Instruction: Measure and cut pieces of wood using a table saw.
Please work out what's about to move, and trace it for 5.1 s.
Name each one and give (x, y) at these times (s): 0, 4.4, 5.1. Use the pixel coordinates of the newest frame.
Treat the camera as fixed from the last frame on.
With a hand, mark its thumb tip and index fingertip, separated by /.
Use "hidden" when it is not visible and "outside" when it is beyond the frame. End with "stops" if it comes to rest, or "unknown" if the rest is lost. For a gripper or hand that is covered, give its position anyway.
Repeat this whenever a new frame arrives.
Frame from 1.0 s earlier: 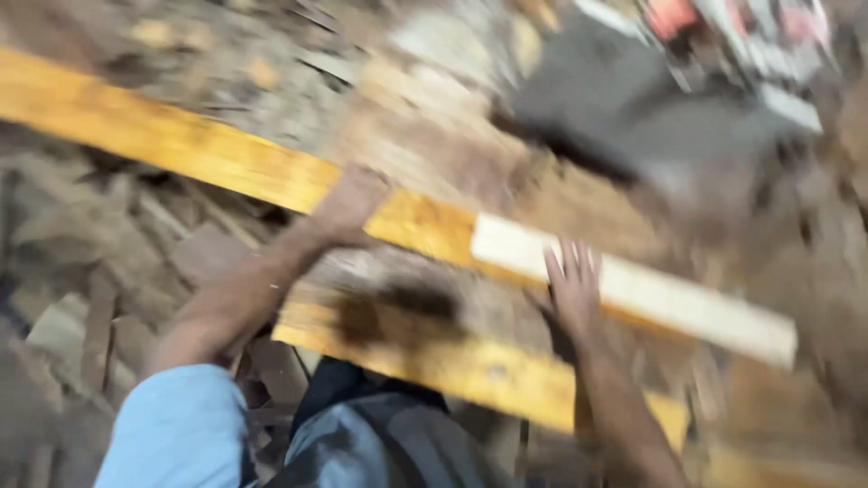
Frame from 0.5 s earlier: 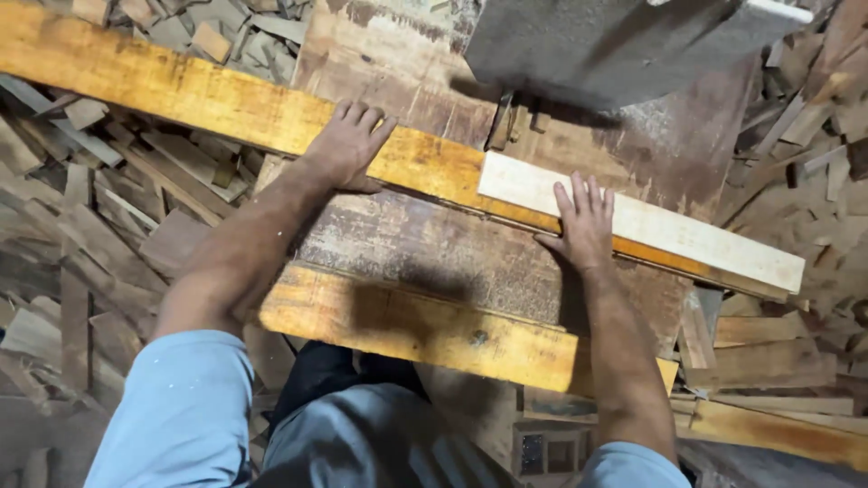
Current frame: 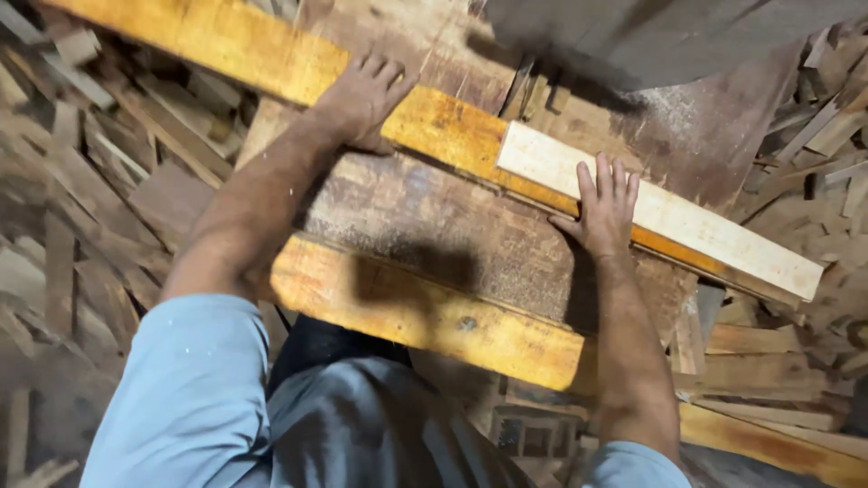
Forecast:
pale wooden template board: (658, 213) (677, 123) (677, 137)
long yellow planks: (366, 92) hidden (386, 43)
right hand: (552, 223)/(582, 164) (579, 130)/(612, 79) (702, 105)/(710, 122)

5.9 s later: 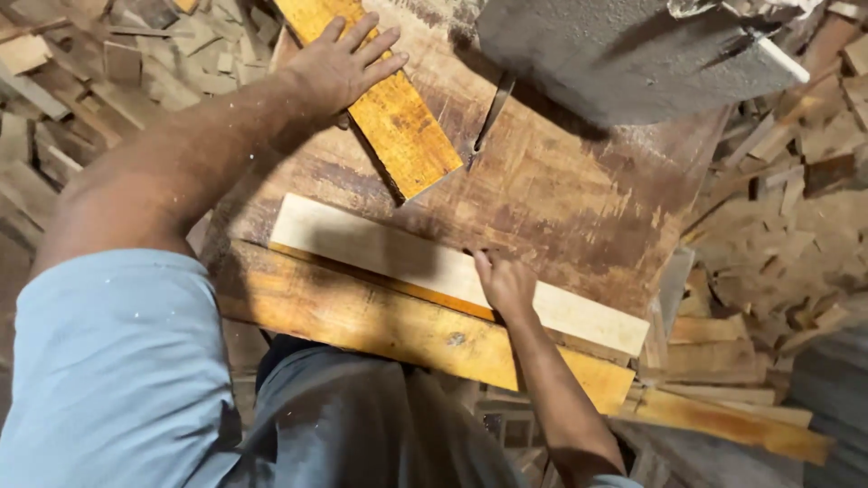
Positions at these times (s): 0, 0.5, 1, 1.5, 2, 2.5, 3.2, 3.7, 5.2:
pale wooden template board: (461, 274) (463, 274) (463, 274) (463, 274) (463, 274) (463, 274) (463, 274) (463, 274) (523, 201)
long yellow planks: (359, 75) (340, 25) (379, 94) (451, 172) (441, 176) (407, 161) (408, 156) (456, 183) (441, 184)
short yellow cut planks: (448, 301) (468, 298) stops
left hand: (340, 127)/(406, 56) (354, 120)/(409, 55) (469, 207)/(510, 154) (614, 310)/(664, 262) (323, 202)/(305, 108) (304, 171)/(327, 79) (305, 169)/(332, 84) (429, 245)/(455, 174) (521, 235)/(548, 186)
right hand: (483, 256)/(491, 257) (420, 166)/(414, 159) (542, 260)/(538, 234) (685, 266)/(673, 255) (664, 259)/(656, 256) (656, 266)/(661, 268) (656, 268)/(674, 281) (651, 275)/(681, 275) (661, 262)/(670, 255)

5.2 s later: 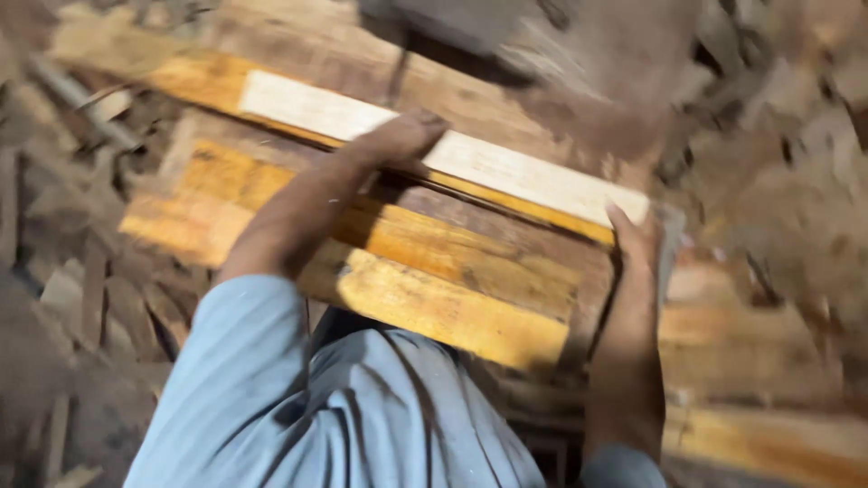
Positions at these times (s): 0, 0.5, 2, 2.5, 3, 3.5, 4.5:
pale wooden template board: (445, 153) (456, 142) (437, 139) (441, 138) (439, 139) (415, 143) (515, 182)
long yellow planks: (339, 129) (323, 117) (314, 112) (317, 117) (319, 123) (283, 120) (381, 145)
left hand: (425, 176)/(444, 123) (419, 172)/(438, 127) (416, 170)/(442, 111) (416, 169)/(443, 114) (418, 173)/(443, 117) (275, 171)/(296, 118) (289, 134)/(298, 75)
right hand: (607, 209)/(624, 203) (610, 202)/(621, 196) (605, 207)/(640, 210) (606, 205)/(628, 199) (588, 205)/(645, 189) (387, 188)/(410, 119) (463, 209)/(488, 154)

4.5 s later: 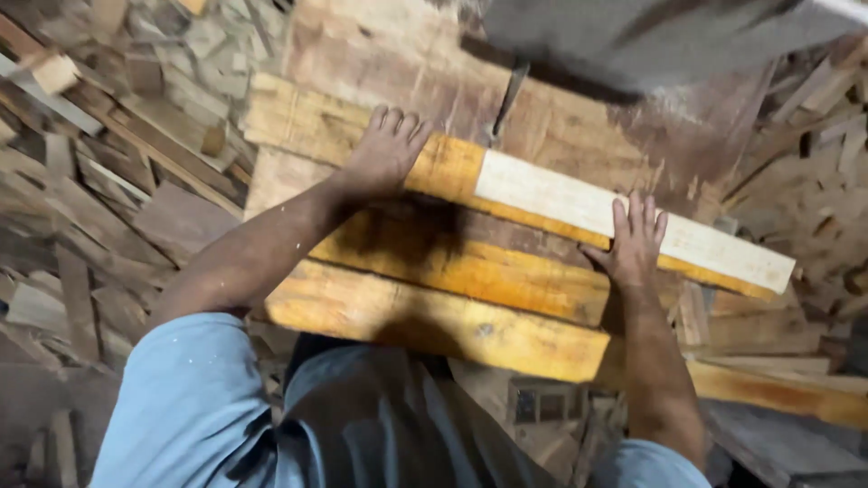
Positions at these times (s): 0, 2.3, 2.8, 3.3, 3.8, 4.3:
pale wooden template board: (635, 225) (654, 183) (651, 170) (655, 173) (645, 201) (642, 204)
long yellow planks: (509, 192) (532, 146) (545, 141) (538, 134) (523, 162) (519, 158)
right hand: (581, 251)/(616, 201) (610, 217)/(652, 161) (612, 210)/(656, 152) (622, 198)/(666, 139) (623, 155)/(629, 166) (590, 191)/(624, 152)

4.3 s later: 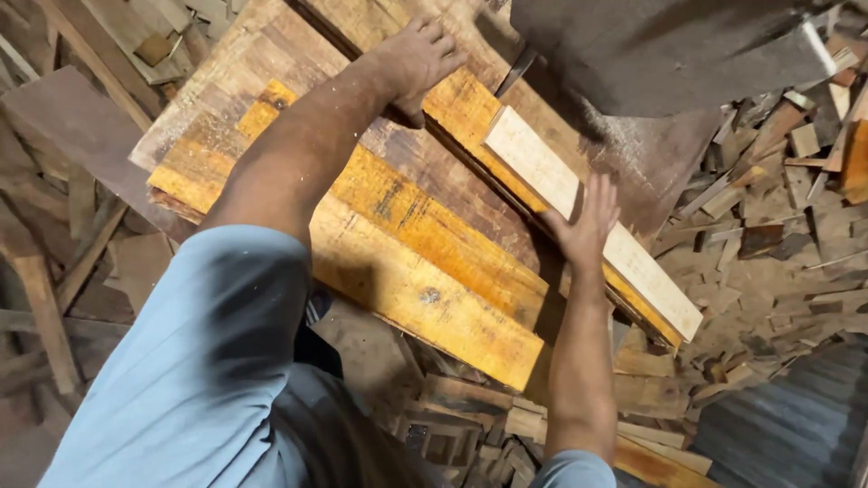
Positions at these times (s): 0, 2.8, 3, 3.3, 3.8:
pale wooden template board: (594, 225) (624, 176) (625, 170) (623, 180) (625, 180)
long yellow planks: (495, 146) hidden hidden (384, 31) (290, 67)
right hand: (551, 201)/(589, 172) (556, 166)/(607, 132) (558, 164)/(607, 134) (559, 172)/(607, 139) (629, 172)/(626, 172)

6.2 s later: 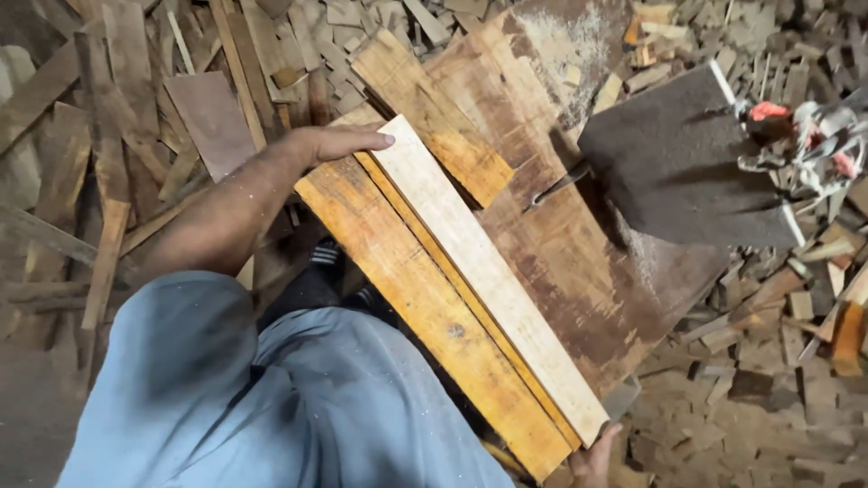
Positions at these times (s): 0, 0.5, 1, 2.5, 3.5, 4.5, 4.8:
pale wooden template board: (491, 278) (498, 294) (498, 275) (513, 276) stops
short yellow cut planks: (477, 289) (485, 302) (485, 281) stops
left hand: (392, 146)/(379, 128) (397, 147)/(398, 145) (285, 158)/(298, 155) (308, 191)/(312, 193) (310, 198)/(302, 191) (335, 136)/(352, 127) (335, 138)/(354, 117)

